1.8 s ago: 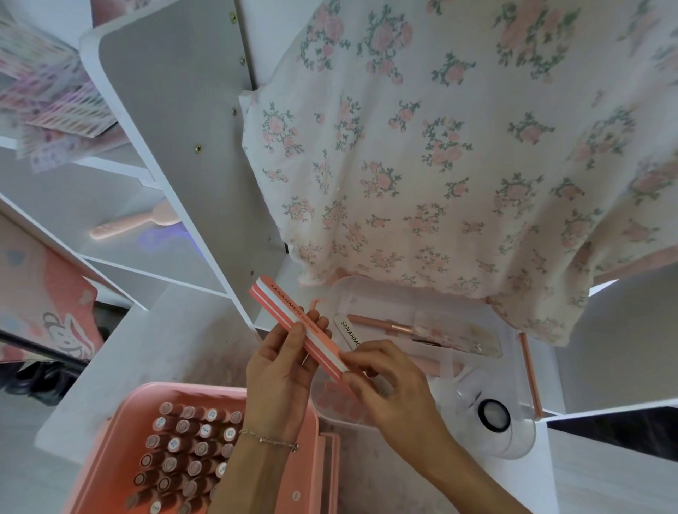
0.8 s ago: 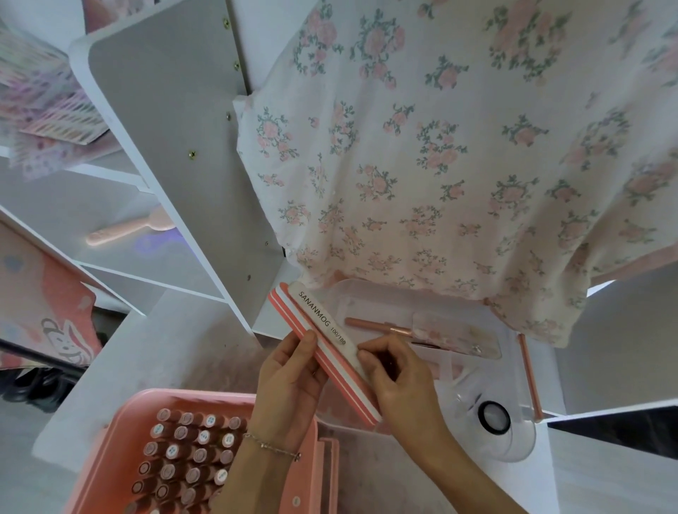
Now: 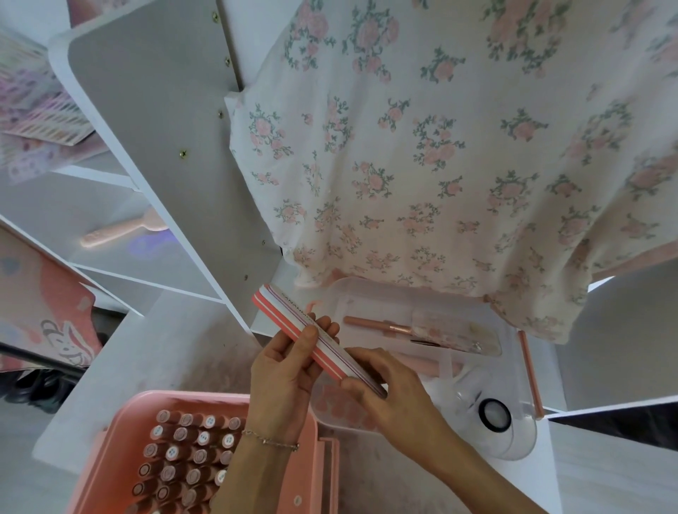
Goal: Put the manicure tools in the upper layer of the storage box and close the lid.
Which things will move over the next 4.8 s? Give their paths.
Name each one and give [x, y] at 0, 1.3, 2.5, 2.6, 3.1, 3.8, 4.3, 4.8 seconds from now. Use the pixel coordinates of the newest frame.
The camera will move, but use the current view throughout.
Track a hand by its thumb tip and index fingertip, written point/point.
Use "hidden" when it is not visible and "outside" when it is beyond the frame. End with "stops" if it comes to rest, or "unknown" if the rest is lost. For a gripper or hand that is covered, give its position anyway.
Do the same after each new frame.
stack of orange and white nail files: [320, 342] [280, 339] [373, 293] [397, 296] [391, 306] [397, 305] [401, 303] [406, 303]
white SANANMOG nail file: [326, 337] [287, 334] [378, 288] [399, 291] [391, 303] [397, 303] [402, 299] [406, 299]
left hand: [311, 331]/[317, 314] [275, 325]/[289, 311] [343, 305]/[329, 279] [328, 299]/[317, 278] [352, 317]/[352, 301] [388, 317]/[386, 306] [380, 312]/[380, 302] [372, 315]/[371, 311]
right hand: [338, 376]/[333, 346] [351, 379]/[349, 343] [405, 327]/[398, 303] [434, 318]/[424, 311] [424, 313]/[415, 295] [452, 325]/[447, 310] [422, 317]/[408, 309] [463, 313]/[459, 322]

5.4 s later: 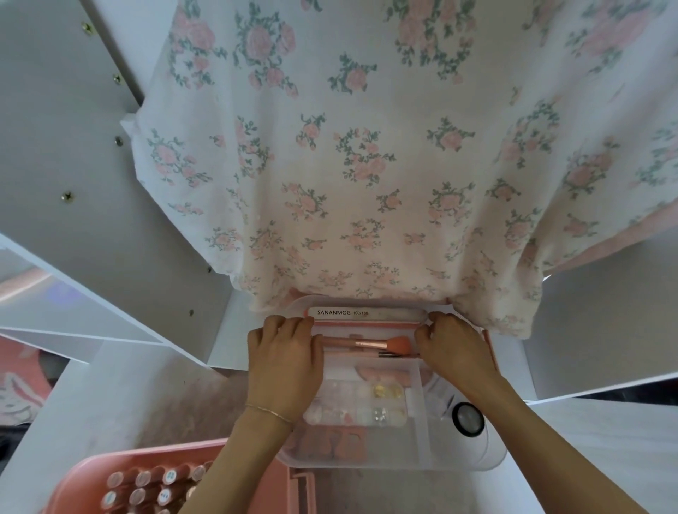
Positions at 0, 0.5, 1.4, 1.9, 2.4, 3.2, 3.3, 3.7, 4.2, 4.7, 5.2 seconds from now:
pink dust brush with orange bristles: [364, 343] [364, 343] [364, 343] [361, 341] [356, 349] [388, 348] [392, 345] [388, 320] [403, 327] [378, 360] [362, 404]
slim pale pink tool with metal end: [368, 354] [368, 354] [368, 354] [368, 354] [373, 354] [381, 353] [382, 353] [367, 328] [400, 304] [369, 330] [323, 369]
thin pink manicure stick: hidden hidden hidden hidden hidden hidden hidden hidden [372, 416] [300, 368] [287, 370]
left hand: [313, 341]/[308, 335] [327, 337]/[312, 354] [322, 340]/[316, 338] [322, 351]/[318, 350] [315, 352]/[314, 362] [314, 357]/[310, 343] [313, 360]/[310, 345] [316, 352]/[318, 339] [381, 398]/[379, 380] [303, 372]/[327, 378] [313, 359]/[322, 354]
right hand: [428, 321]/[430, 337] [427, 324]/[427, 342] [422, 328]/[413, 325] [401, 332]/[397, 331] [346, 347]/[348, 344] [362, 354]/[378, 352] [364, 347]/[380, 347] [355, 321]/[376, 321] [409, 288]/[389, 321] [365, 330]/[352, 329] [334, 377]/[329, 385]

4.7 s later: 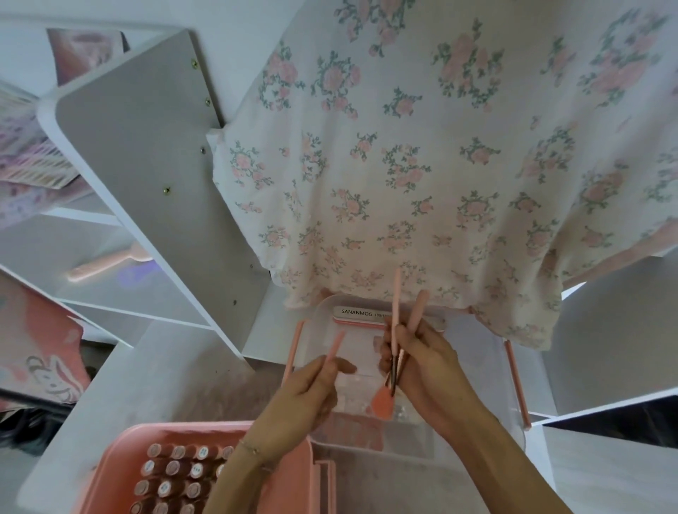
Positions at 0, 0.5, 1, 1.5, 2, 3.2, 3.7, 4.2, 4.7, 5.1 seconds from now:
pink dust brush with orange bristles: [403, 355] [386, 394] [412, 380] [431, 328] [384, 342] [381, 329] [388, 330] stops
slim pale pink tool with metal end: [395, 326] [352, 357] [326, 382] [283, 379] [287, 383] [305, 372] [329, 357] [386, 335] stops
thin pink manicure stick: [332, 355] [321, 354] [312, 359] [270, 355] [272, 358] [285, 356] [305, 347] [280, 352] stops
left hand: [335, 357]/[356, 366] [345, 346]/[352, 344] [314, 338]/[330, 345] [275, 337]/[291, 340] [279, 342]/[295, 345] [298, 348]/[305, 332] [320, 340]/[320, 324] [295, 342]/[297, 328] stops
right hand: [392, 326]/[380, 323] [362, 366]/[357, 372] [402, 333]/[391, 339] [430, 329]/[409, 322] [390, 335]/[381, 327] [380, 323]/[396, 327] [338, 371]/[341, 374] [412, 338]/[406, 335] [402, 331]/[412, 331] [402, 328]/[412, 329]

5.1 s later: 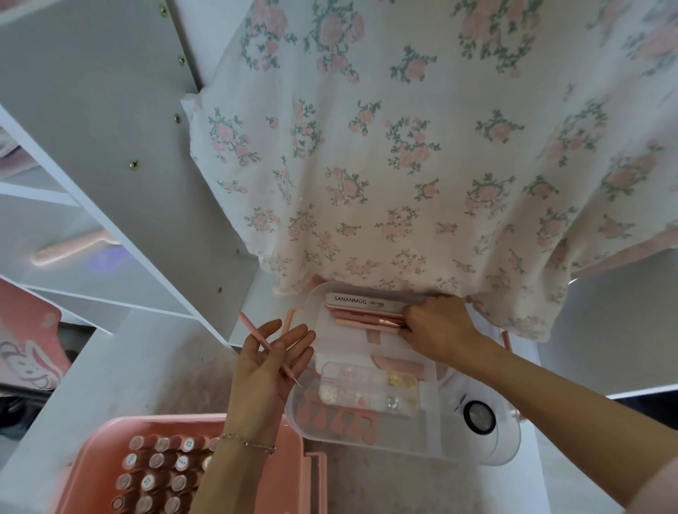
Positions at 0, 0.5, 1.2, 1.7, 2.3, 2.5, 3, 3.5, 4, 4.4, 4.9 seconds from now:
thin pink manicure stick: [267, 347] [264, 349] [247, 356] [258, 348] [326, 363] [334, 354] [316, 355] [285, 334] stops
thin pink manicure stick: hidden hidden hidden [325, 352] [337, 362] [343, 348] [389, 303] [380, 331] stops
left hand: [282, 337]/[286, 320] [277, 338]/[282, 321] [259, 345]/[270, 333] [264, 339]/[283, 325] [334, 377]/[351, 371] [329, 372]/[349, 368] [303, 365]/[325, 361] [281, 343]/[299, 333] [281, 344]/[297, 335] stops
right hand: [397, 317]/[407, 317] [390, 308]/[392, 305] [310, 387]/[317, 382] [332, 315]/[326, 325] [327, 319]/[320, 318] [349, 310]/[345, 317] [427, 281]/[425, 281] [404, 331]/[398, 324] [402, 325]/[400, 326] [393, 306]/[406, 301] [386, 329]/[401, 318]

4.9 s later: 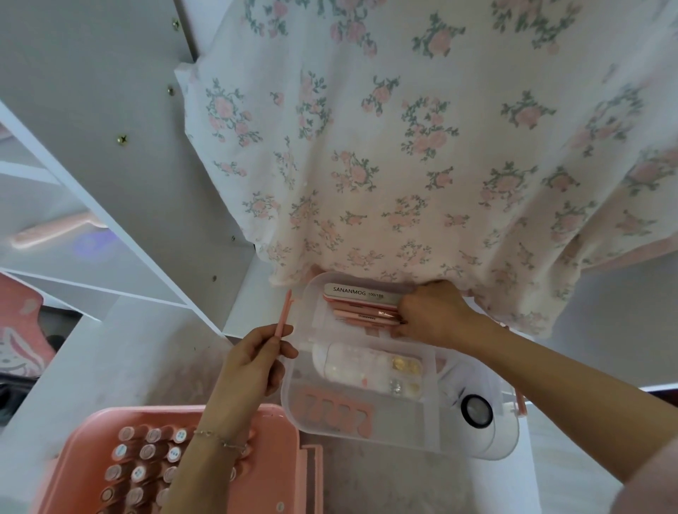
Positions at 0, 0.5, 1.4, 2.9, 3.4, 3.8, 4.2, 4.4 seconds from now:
thin pink manicure stick: [280, 327] [337, 342] [306, 304] [381, 333] [377, 329] stops
left hand: [274, 338]/[293, 328] [327, 349]/[338, 337] [316, 317]/[325, 318] [291, 330]/[289, 314] [291, 329]/[286, 309] [291, 331]/[288, 310] stops
right hand: [385, 322]/[400, 310] [348, 318]/[336, 296] [340, 335]/[341, 331] [402, 317]/[417, 316] [371, 326]/[402, 321] [391, 310]/[401, 319] [378, 396]/[363, 366] [368, 394]/[351, 362]

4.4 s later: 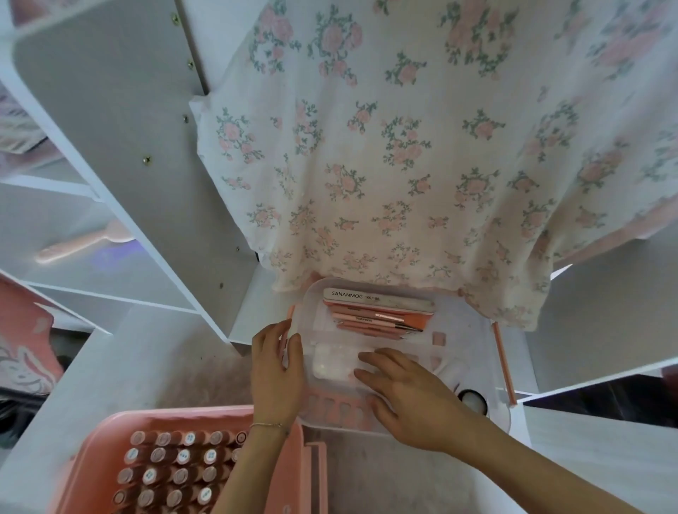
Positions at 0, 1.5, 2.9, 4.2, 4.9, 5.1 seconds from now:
clear storage tray with lid and pink latches: [396, 360] [396, 362] [377, 364] [370, 360] stops
pink toe separator: [338, 410] [348, 395] [332, 395] stops
small round black-rimmed jar: [471, 404] [471, 404] [471, 404] [453, 426] stops
left hand: [294, 333]/[293, 316] [293, 345]/[288, 326] [461, 402]/[462, 376] [442, 400]/[461, 403] [434, 396]/[448, 382] [385, 365]/[390, 355]
right hand: [367, 390]/[350, 362] [367, 378]/[371, 376] [504, 359]/[496, 338] [498, 357]/[490, 337] stops

